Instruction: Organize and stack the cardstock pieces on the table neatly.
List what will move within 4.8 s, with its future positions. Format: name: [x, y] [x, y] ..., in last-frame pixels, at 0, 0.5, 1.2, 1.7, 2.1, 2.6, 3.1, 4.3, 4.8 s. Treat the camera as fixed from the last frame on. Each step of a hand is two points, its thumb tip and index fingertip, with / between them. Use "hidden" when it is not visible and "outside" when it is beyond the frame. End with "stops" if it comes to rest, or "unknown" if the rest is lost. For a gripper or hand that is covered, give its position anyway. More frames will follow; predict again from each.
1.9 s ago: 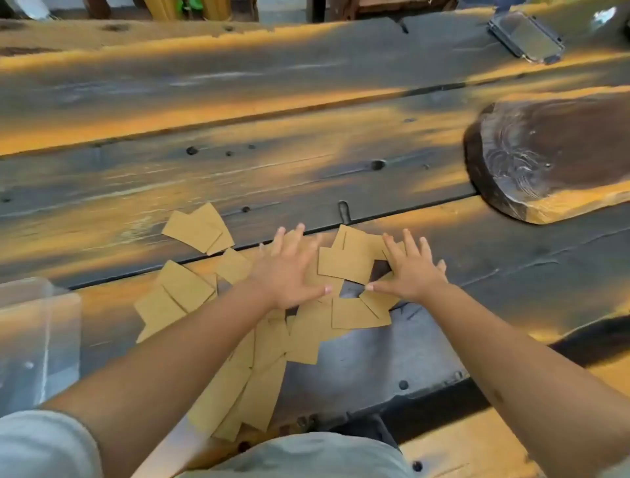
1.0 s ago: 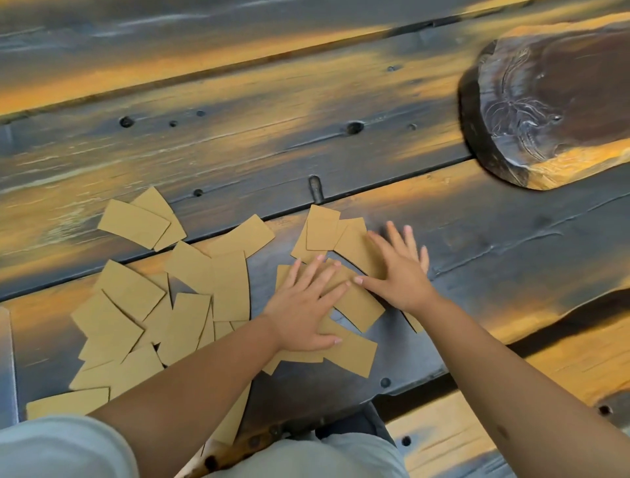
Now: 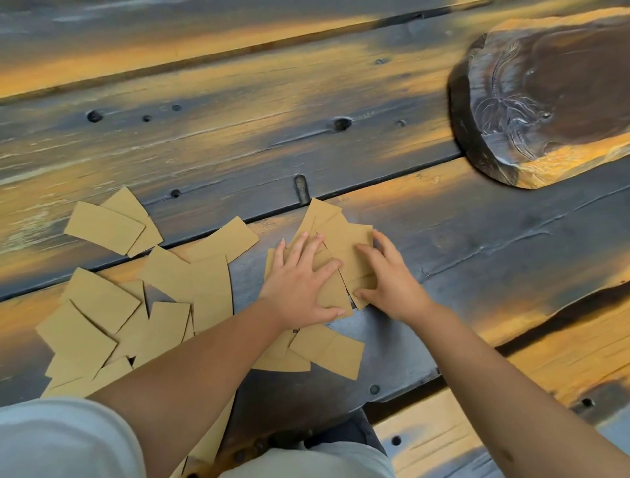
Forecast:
stack of brown cardstock pieces: [337, 254] [326, 258] [339, 259] [342, 262] [341, 260] [340, 267] [333, 271] [352, 261] [392, 272]
left hand: [342, 308]/[336, 261] [339, 310]/[330, 256] [350, 305]/[326, 238] [347, 300]/[331, 234] [342, 277]/[328, 228] [322, 273]/[326, 224] [310, 235]/[316, 222] [335, 262]/[323, 218] [374, 271]/[353, 212]
right hand: [353, 294]/[358, 243] [347, 289]/[315, 214] [341, 268]/[369, 226] [339, 271]/[353, 236] [336, 272]/[355, 238] [345, 270]/[341, 254] [332, 280]/[340, 265] [363, 281]/[379, 250] [416, 296]/[416, 267]

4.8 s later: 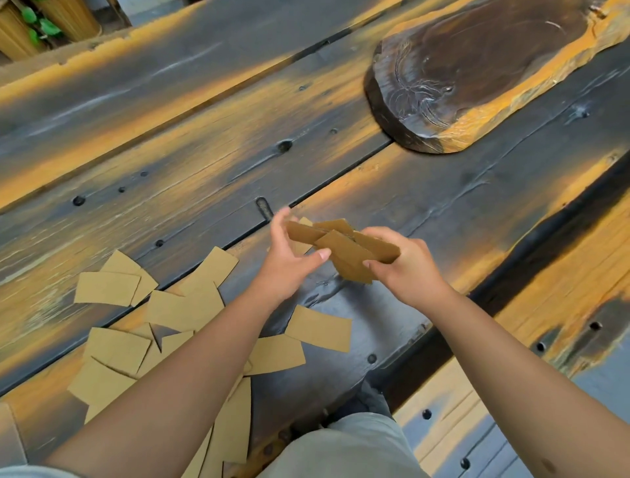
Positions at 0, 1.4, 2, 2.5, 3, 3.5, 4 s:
stack of brown cardstock pieces: [342, 248] [335, 271] [336, 275] [337, 276] [330, 279] stops
left hand: [328, 252]/[299, 212] [315, 291]/[293, 239] [321, 286]/[316, 255] [320, 283]/[324, 273] [318, 282]/[323, 269] [316, 287]/[319, 252] [319, 286]/[324, 265]
right hand: [366, 261]/[355, 237] [344, 286]/[338, 264] [344, 282]/[339, 267] [343, 281]/[337, 271] [399, 270]/[400, 257] [373, 307]/[346, 271] [347, 291]/[348, 268]

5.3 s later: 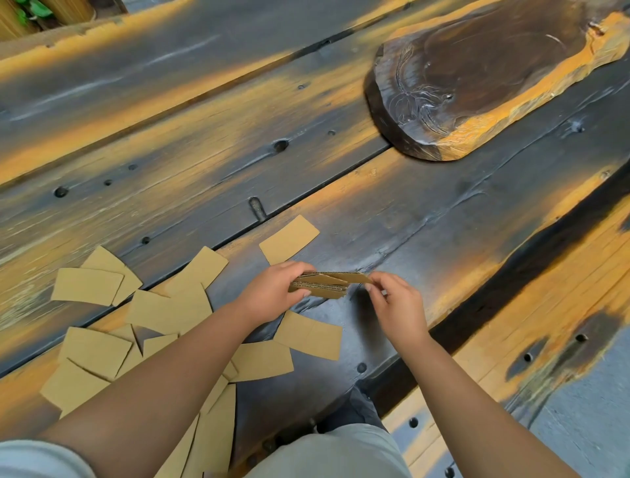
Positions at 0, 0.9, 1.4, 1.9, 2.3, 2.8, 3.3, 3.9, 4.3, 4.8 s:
stack of brown cardstock pieces: [325, 283] [320, 283] [322, 284] [316, 283] [317, 283] [320, 286] [314, 291] [305, 291] [197, 299] outside
left hand: [307, 291]/[316, 270] [307, 289]/[308, 277] [306, 288]/[312, 272] [303, 289]/[310, 258] [304, 287]/[310, 263] [301, 286]/[301, 270] [299, 291]/[291, 281] [298, 294]/[293, 280] [222, 290]/[177, 259] outside
right hand: [370, 286]/[367, 282] [388, 277]/[384, 279] [366, 298]/[354, 262] [352, 288]/[342, 284] [325, 280]/[319, 254] [351, 305]/[345, 280] [333, 296]/[337, 290] [311, 300]/[320, 291] [221, 318]/[229, 296] outside

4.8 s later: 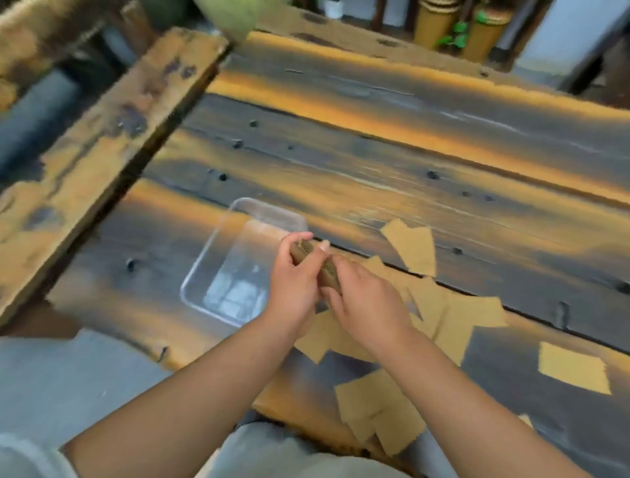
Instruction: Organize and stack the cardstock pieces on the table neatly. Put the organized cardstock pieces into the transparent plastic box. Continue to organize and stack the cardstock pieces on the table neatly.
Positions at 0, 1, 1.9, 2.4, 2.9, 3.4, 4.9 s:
stack of brown cardstock pieces: [315, 263] [238, 306] [240, 306] [235, 307] [224, 305] [230, 302] [230, 302]
stack of brown cardstock pieces: [379, 409] [379, 409] [379, 409] [379, 409] [379, 409] [375, 405] [432, 418]
left hand: [328, 246]/[315, 236] [209, 316]/[231, 271] [219, 315]/[242, 274] [209, 314]/[230, 274] [210, 325]/[238, 269] [319, 395]/[339, 338] [434, 449]/[417, 379]
right hand: [322, 288]/[327, 257] [246, 302]/[247, 281] [243, 302]/[248, 279] [235, 272]/[250, 286] [219, 278]/[244, 265] [393, 391]/[433, 364] [431, 414]/[455, 405]

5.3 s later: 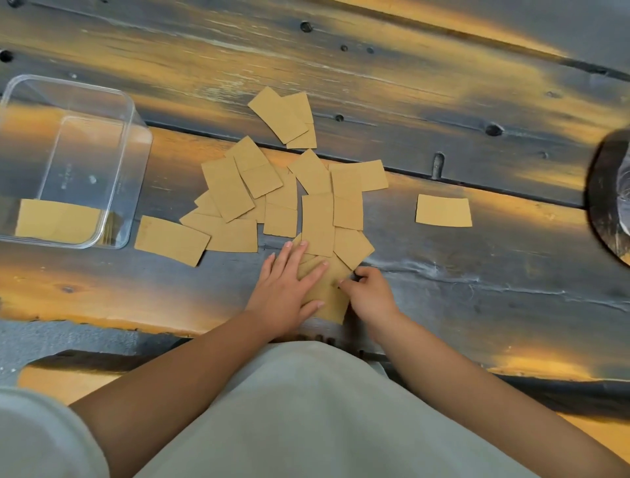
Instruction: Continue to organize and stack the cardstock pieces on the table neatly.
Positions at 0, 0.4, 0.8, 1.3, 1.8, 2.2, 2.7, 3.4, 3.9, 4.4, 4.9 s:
stack of brown cardstock pieces: [325, 288] [321, 289] [319, 300] [311, 302] [304, 301] [323, 300] [316, 277] [296, 275] [292, 282] [290, 279] [281, 279]
left hand: [322, 299]/[322, 260] [315, 299]/[323, 274] [313, 311]/[313, 288] [297, 314]/[285, 263] [299, 314]/[294, 255] [301, 307]/[300, 283] [285, 282]/[287, 260] [282, 280]/[286, 247] [295, 291]/[300, 244] [275, 272]/[274, 258] [244, 280]/[240, 246]
right hand: [337, 279]/[350, 272] [429, 243]/[444, 208] [390, 286]/[411, 260] [340, 311]/[337, 286] [309, 325]/[316, 269] [336, 331]/[357, 279] [363, 286]/[355, 273] [307, 289]/[310, 260] [304, 289]/[301, 269] [301, 288]/[302, 254] [302, 286]/[300, 264]

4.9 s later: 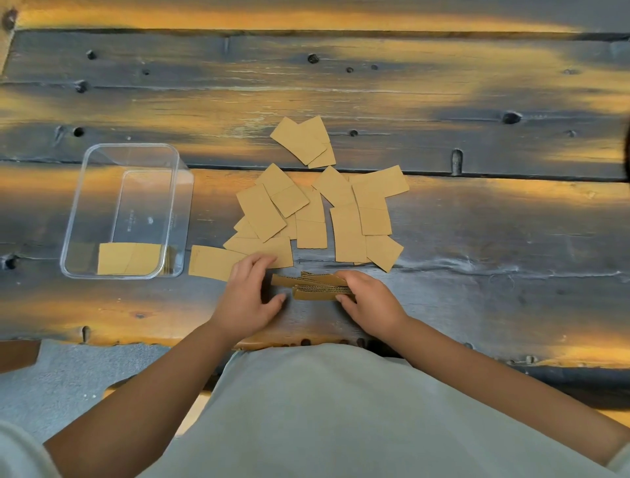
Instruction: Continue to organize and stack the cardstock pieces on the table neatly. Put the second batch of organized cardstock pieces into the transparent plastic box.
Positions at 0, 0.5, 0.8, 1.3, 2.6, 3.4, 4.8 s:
stack of brown cardstock pieces: [317, 286] [325, 288] [322, 288] [335, 289] [332, 294] [85, 230] [105, 246]
left hand: [284, 292]/[277, 261] [308, 295]/[304, 271] [309, 292]/[298, 279] [314, 298]/[333, 259] [319, 294]/[322, 282] [87, 234]/[91, 210] [117, 260]/[111, 202]
right hand: [337, 292]/[333, 272] [347, 307]/[338, 263] [355, 309]/[332, 267] [355, 301]/[347, 281] [339, 301]/[340, 285] [109, 226]/[121, 218] [173, 228]/[192, 198]

